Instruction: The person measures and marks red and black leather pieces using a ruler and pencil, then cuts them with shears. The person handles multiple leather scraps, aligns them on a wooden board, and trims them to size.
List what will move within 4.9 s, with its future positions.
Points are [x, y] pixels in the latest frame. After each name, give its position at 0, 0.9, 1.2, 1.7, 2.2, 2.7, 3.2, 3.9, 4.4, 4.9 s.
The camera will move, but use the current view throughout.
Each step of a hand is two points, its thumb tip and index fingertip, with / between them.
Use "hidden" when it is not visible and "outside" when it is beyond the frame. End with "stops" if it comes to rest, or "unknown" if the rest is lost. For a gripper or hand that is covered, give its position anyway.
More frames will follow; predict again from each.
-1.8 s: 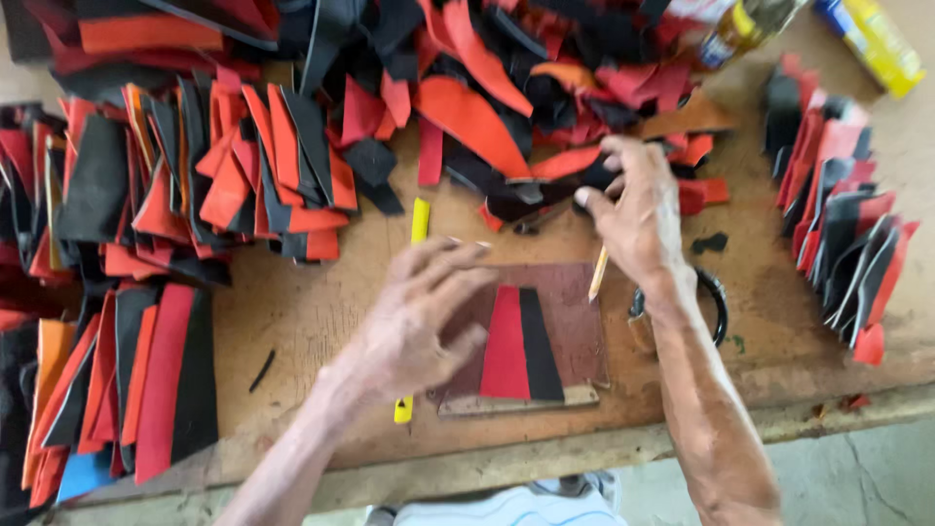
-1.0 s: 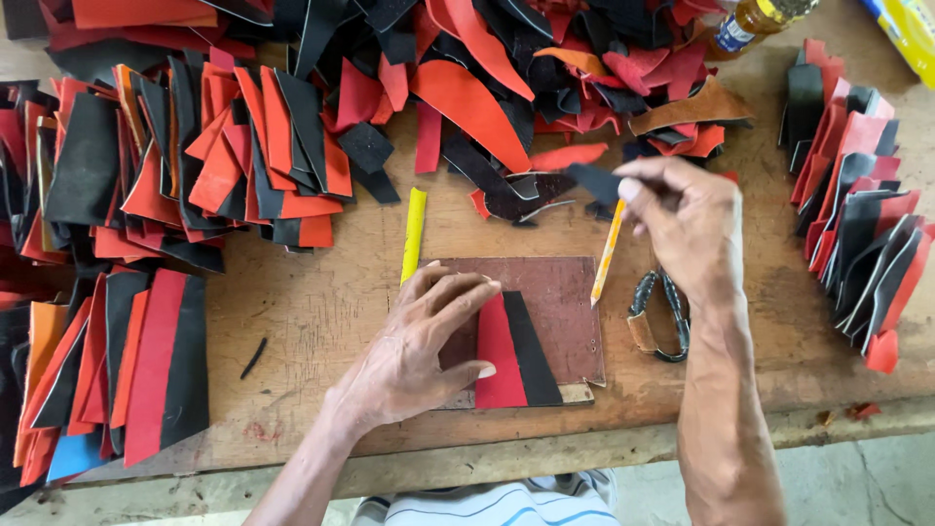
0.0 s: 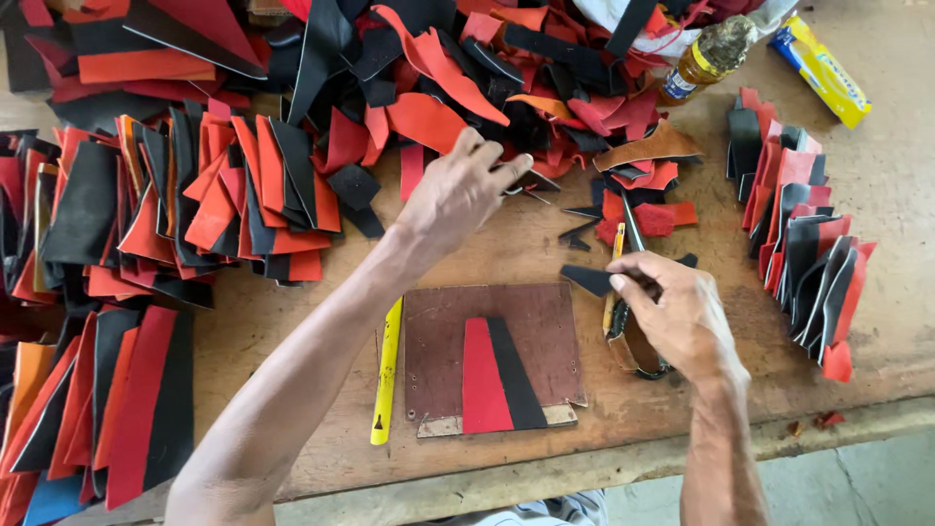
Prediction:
shears with wrapped handles: [638, 251] [638, 251] [648, 291] [641, 311] stops
short red leather scrap: [657, 219] [657, 219] [657, 219] [643, 224] [639, 167] [531, 276] [484, 284] [514, 233] [505, 245] [503, 250]
left hand: [475, 196]/[519, 155] [429, 267]/[422, 208] [414, 255]/[413, 215] [405, 247]/[403, 215] [395, 240]/[392, 217] [455, 272]/[448, 236] [458, 278]/[445, 243] [462, 343]/[472, 317] [493, 411]/[499, 366] [495, 416]/[501, 371]
right hand: [615, 281]/[616, 264] [676, 247]/[689, 223] [635, 321]/[660, 280] [655, 235]/[639, 207] [671, 175]/[667, 169] [524, 266]/[508, 240] [508, 306]/[505, 249] [533, 266]/[527, 233] [526, 276]/[520, 238] [528, 280]/[518, 244]

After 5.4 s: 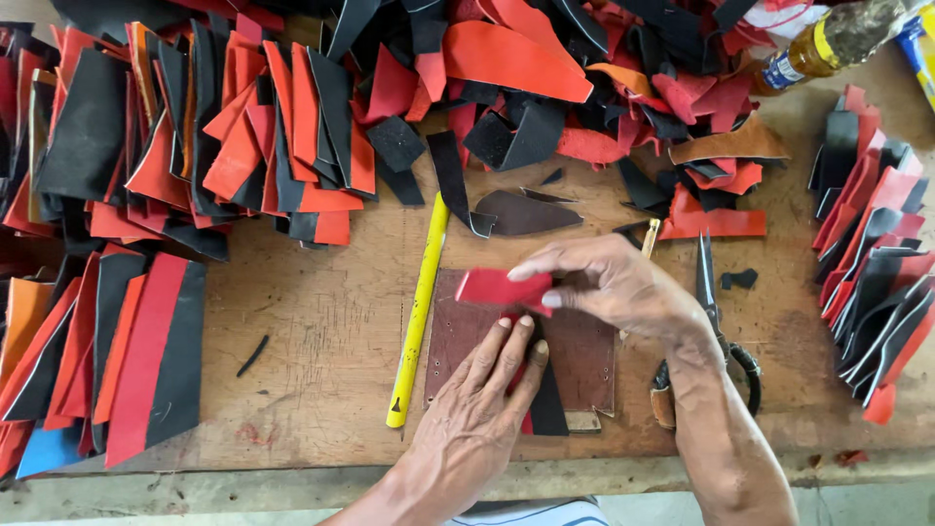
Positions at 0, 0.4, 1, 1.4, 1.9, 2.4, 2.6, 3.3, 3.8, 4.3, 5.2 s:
short red leather scrap: [504, 289] [495, 292] [497, 293] [505, 292] [506, 294] [505, 298] [501, 297] [503, 297] [599, 151] stops
dark brown leaf-shaped leather scrap: [526, 213] [526, 213] [526, 213] [526, 213] [526, 213] [526, 213] [526, 213] [526, 213] [526, 213] [549, 210] [527, 290]
left hand: [507, 410]/[535, 345] [507, 412]/[542, 348] [510, 427]/[540, 352] [509, 421]/[543, 352] [512, 432]/[542, 353] [511, 420]/[543, 348] [508, 423]/[543, 348] [517, 428]/[544, 350] [518, 419]/[546, 348] [512, 416]/[543, 344] [516, 406]/[545, 336]
right hand: [544, 308]/[514, 277] [540, 305]/[504, 277] [534, 302]/[505, 265] [549, 293]/[516, 275] [546, 281]/[534, 268] [543, 310]/[517, 281] [539, 312]/[517, 280] [534, 294]/[543, 269] [550, 233]/[556, 195] [577, 219]/[571, 209] [546, 275]/[540, 263]

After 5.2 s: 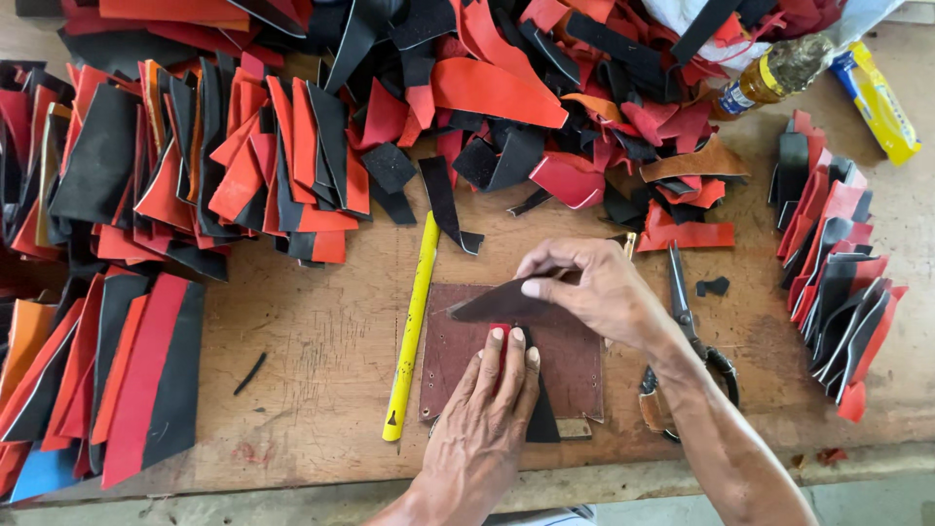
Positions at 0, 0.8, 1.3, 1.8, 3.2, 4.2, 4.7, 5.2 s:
short red leather scrap: [568, 180] [568, 180] [568, 180] [581, 198] hidden hidden [613, 201] [613, 201]
dark brown leaf-shaped leather scrap: [511, 304] [508, 306] [618, 219] [668, 232] stops
narrow notched black leather strip: [394, 205] [394, 205] [394, 205] [394, 205] [394, 205] [471, 134] [555, 254] [532, 276]
wide black textured leather strip: hidden hidden hidden hidden [558, 219] [588, 226] [603, 229] [603, 229]
narrow orange-red leather strip: [568, 162] [568, 162] [568, 162] [568, 162] [533, 158] [537, 164] stops
right hand: [528, 292]/[522, 281] [534, 290]/[522, 268] [647, 217]/[630, 188] [588, 223]/[598, 185] [580, 207]/[566, 190] [484, 147]/[508, 125] [571, 246]/[567, 200] [565, 283]/[557, 259]

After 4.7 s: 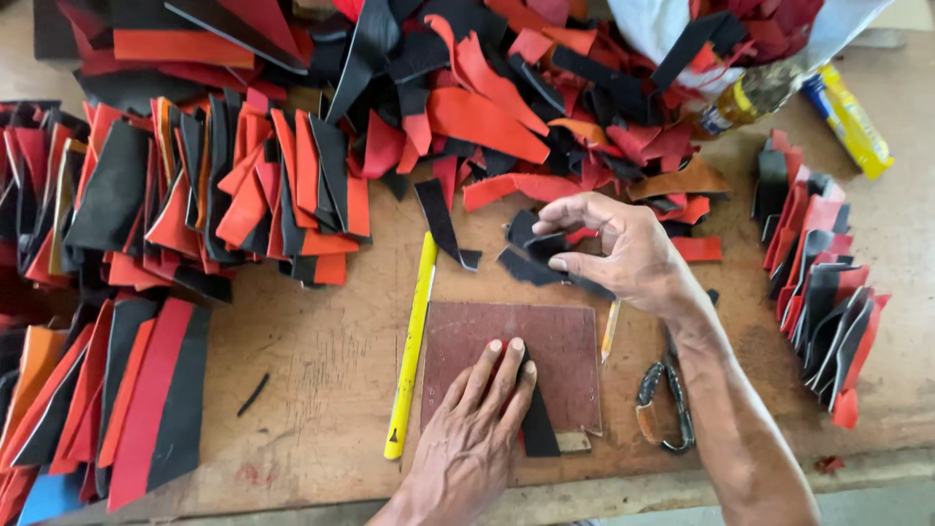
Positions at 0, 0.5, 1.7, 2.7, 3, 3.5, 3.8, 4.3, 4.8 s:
narrow notched black leather strip: [541, 270] [520, 293] [609, 328] [544, 324] [548, 318] [526, 288] [482, 318] stops
right hand: [556, 262]/[550, 219] [553, 299]/[543, 276] [598, 307]/[622, 294] [554, 335]/[512, 304] [548, 326]/[516, 294] [532, 271]/[539, 218] [505, 304]/[510, 293] [535, 313]/[536, 302] [528, 324]/[540, 301]

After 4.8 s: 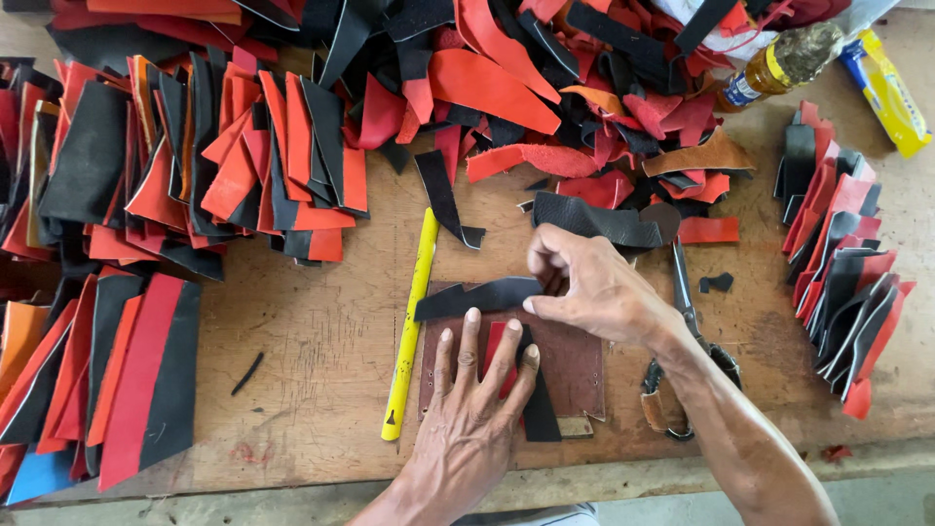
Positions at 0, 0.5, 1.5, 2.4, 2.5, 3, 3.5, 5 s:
narrow notched black leather strip: [481, 297] [478, 297] [483, 301] [573, 161] stops
wide black textured leather strip: [596, 221] [596, 221] [596, 221] [596, 221] [596, 221] [623, 211] [615, 214] [600, 240]
hooked black leather strip: [440, 196] [440, 196] [440, 196] [492, 158] [497, 163] [509, 221] stops
right hand: [530, 303]/[543, 279] [523, 294]/[519, 278] [530, 286]/[513, 274] [512, 223]/[497, 183] [519, 231]/[506, 193] [653, 225]/[661, 188] [614, 236]/[652, 218] [597, 233]/[587, 232]

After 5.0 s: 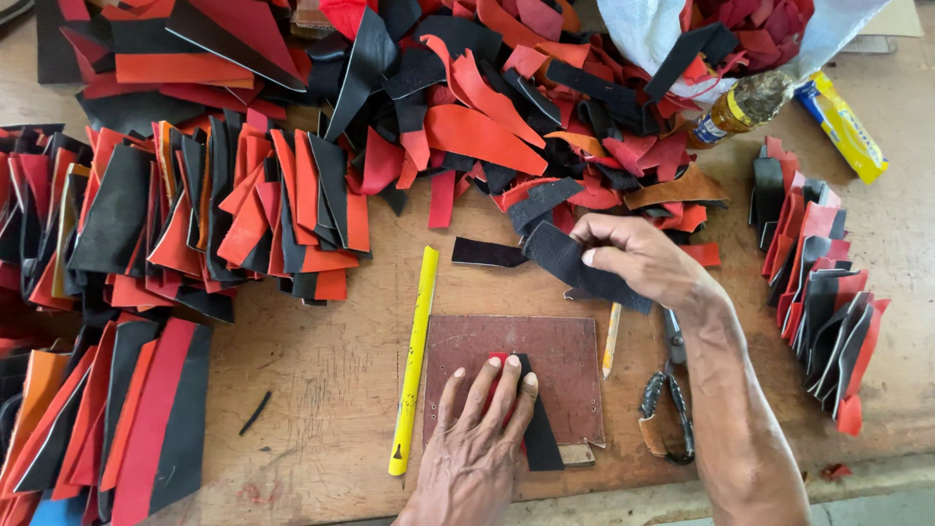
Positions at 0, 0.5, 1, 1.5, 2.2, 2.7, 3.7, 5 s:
wide black textured leather strip: [579, 266] [562, 280] [528, 329] [534, 332] [537, 340] [551, 342] [476, 329] [472, 337]
right hand: [578, 260]/[569, 259] [563, 278]/[555, 266] [528, 323]/[523, 303] [536, 327]/[530, 309] [526, 337]/[514, 300] [533, 299]/[516, 290] [541, 321]/[538, 305] [528, 352]/[522, 316]

